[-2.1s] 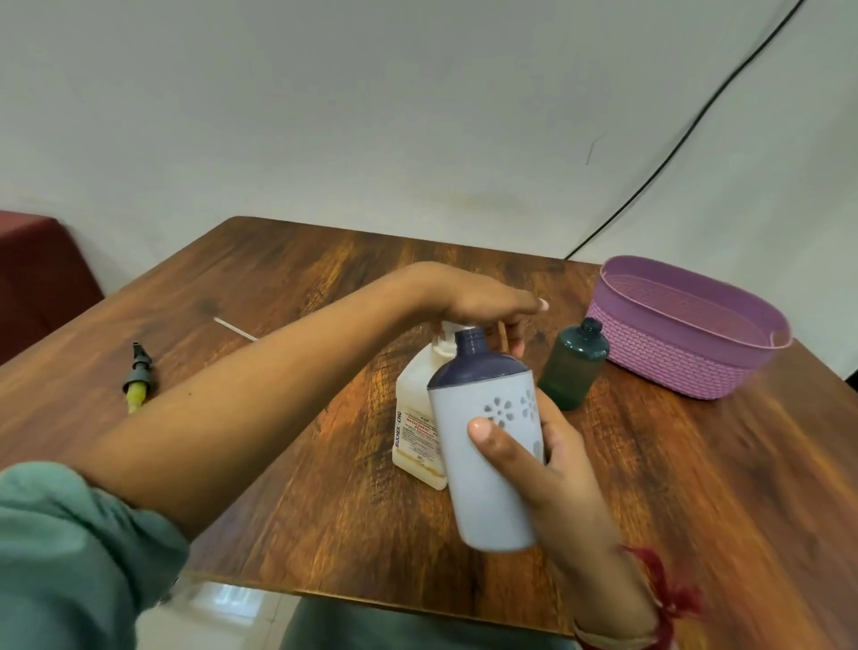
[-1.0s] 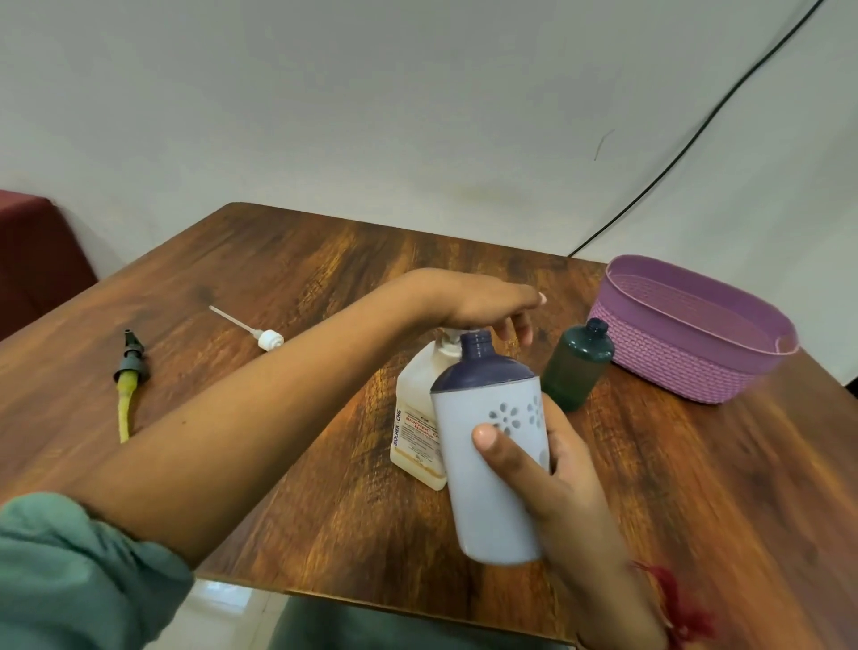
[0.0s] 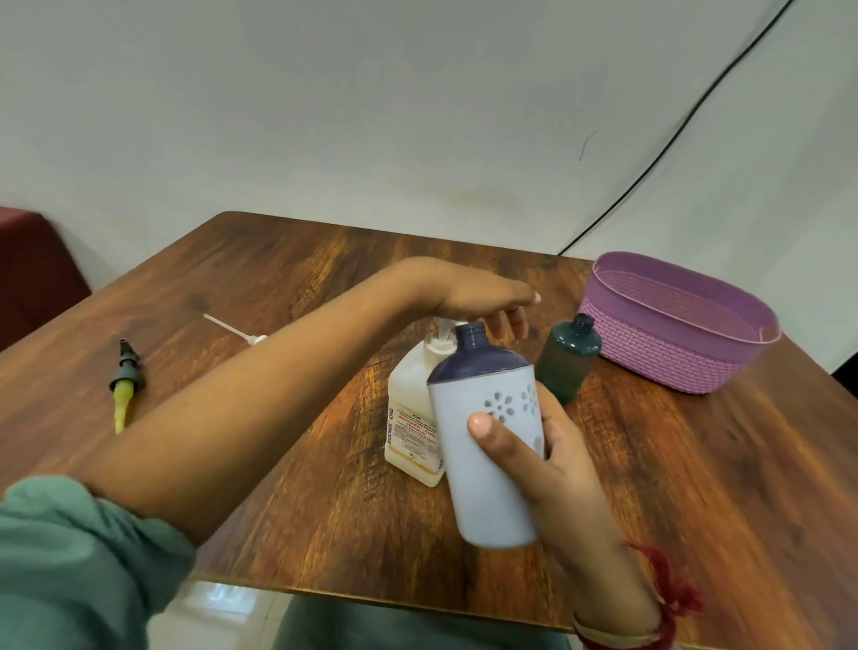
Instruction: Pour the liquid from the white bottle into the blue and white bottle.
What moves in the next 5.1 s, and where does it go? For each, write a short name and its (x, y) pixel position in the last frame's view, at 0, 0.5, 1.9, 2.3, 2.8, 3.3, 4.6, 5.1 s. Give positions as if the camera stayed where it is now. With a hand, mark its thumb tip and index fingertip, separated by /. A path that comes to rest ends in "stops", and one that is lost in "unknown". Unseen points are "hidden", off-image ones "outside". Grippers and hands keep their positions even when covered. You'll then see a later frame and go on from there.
left hand: (536, 297)/(519, 342) (531, 297)/(513, 350) (541, 293)/(512, 350) (538, 297)/(504, 358) (524, 301)/(501, 359) (539, 299)/(506, 360) (536, 300)/(514, 361) (535, 301)/(507, 357)
right hand: (474, 437)/(473, 375) (473, 444)/(471, 384) (487, 450)/(484, 386) (482, 447)/(477, 382) (476, 450)/(473, 385) (474, 448)/(473, 381) (484, 448)/(477, 384) (473, 438)/(471, 378)

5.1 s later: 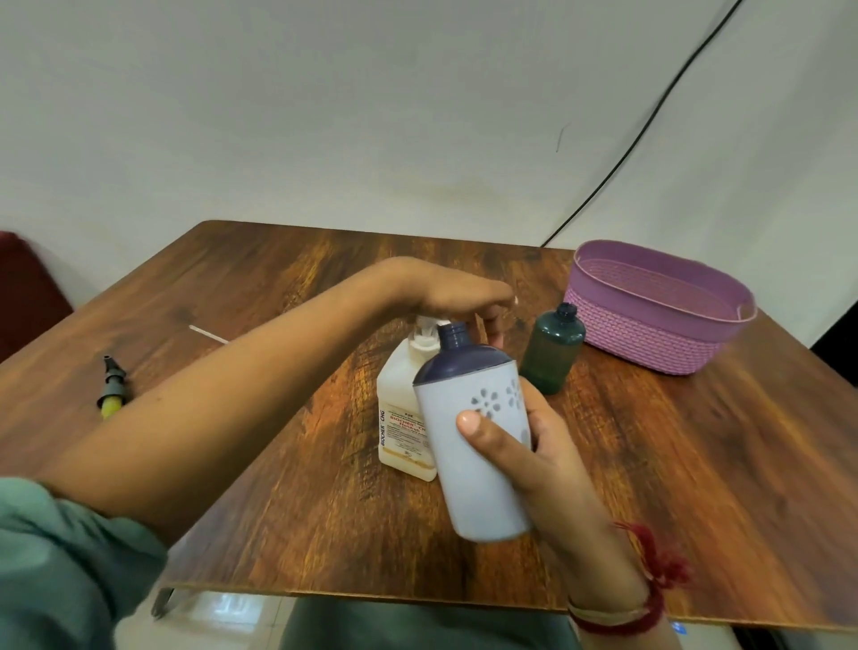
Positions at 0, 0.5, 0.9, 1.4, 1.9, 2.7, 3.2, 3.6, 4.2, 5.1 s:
left hand: (518, 295)/(494, 351) (524, 292)/(503, 352) (524, 294)/(502, 356) (524, 301)/(511, 357) (518, 293)/(494, 348) (510, 293)/(485, 341) (512, 305)/(489, 354) (523, 303)/(487, 347) (527, 296)/(501, 348) (527, 292)/(504, 349)
right hand: (461, 433)/(458, 374) (464, 433)/(460, 372) (465, 439)/(459, 375) (470, 440)/(466, 378) (472, 446)/(467, 384) (460, 455)/(457, 387) (465, 451)/(461, 382) stops

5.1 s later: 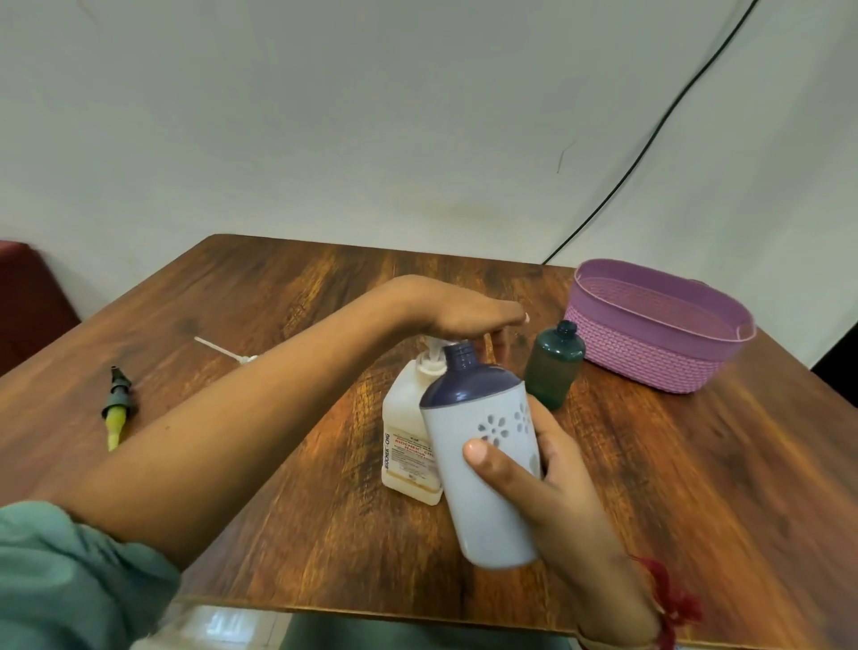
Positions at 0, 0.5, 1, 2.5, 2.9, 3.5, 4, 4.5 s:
left hand: (528, 310)/(505, 365) (528, 333)/(490, 388) (522, 323)/(495, 380) (514, 331)/(491, 379) (513, 329)/(490, 381) (521, 315)/(494, 371) (517, 321)/(499, 371) (508, 324)/(496, 377)

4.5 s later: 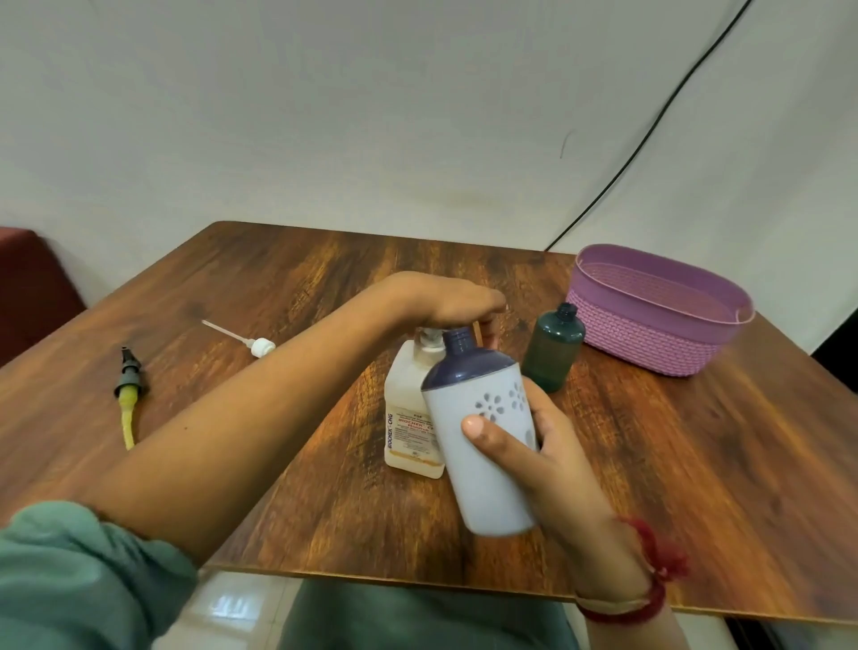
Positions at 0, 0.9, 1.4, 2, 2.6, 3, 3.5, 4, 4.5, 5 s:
blue and white bottle with flower pattern: (481, 436) (482, 442) (480, 445) (484, 447) (470, 471) (473, 474) (466, 476) (467, 490) (466, 490) (475, 473)
white pump bottle with label: (413, 405) (411, 406) (411, 407) (411, 407) (401, 411) (401, 412) (396, 411) (394, 415) (395, 416) (408, 406)
left hand: (508, 303)/(496, 354) (500, 311)/(490, 351) (509, 304)/(494, 356) (518, 299)/(497, 352) (507, 313)/(494, 370) (516, 314)/(494, 375) (504, 318)/(486, 377) (499, 320)/(486, 381) (501, 320)/(488, 379) (508, 292)/(488, 353)
right hand: (467, 435)/(464, 378) (470, 443)/(467, 382) (468, 445)/(463, 383) (472, 453)/(466, 385) (457, 479)/(454, 401) (459, 480)/(456, 402) (455, 485)/(450, 408) (454, 503)/(450, 415) (452, 502)/(448, 415) (467, 482)/(459, 400)

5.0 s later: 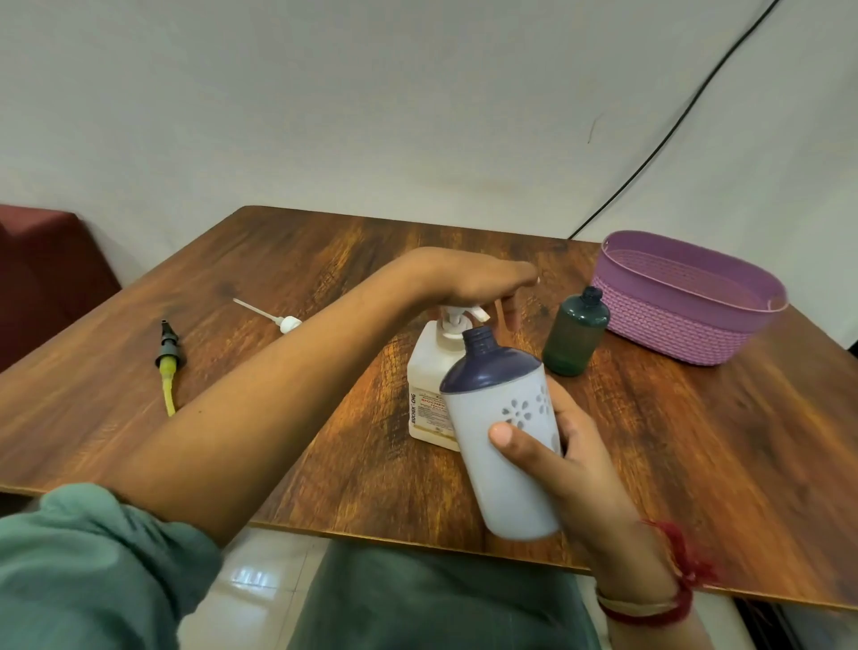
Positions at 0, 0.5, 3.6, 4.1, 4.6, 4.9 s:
blue and white bottle with flower pattern: (504, 437) (510, 421) (516, 395) stops
right hand: (497, 443)/(488, 370) (503, 423)/(495, 358) (513, 394)/(497, 346) (515, 397)/(498, 348) (512, 389)/(496, 341) (507, 394)/(492, 347)

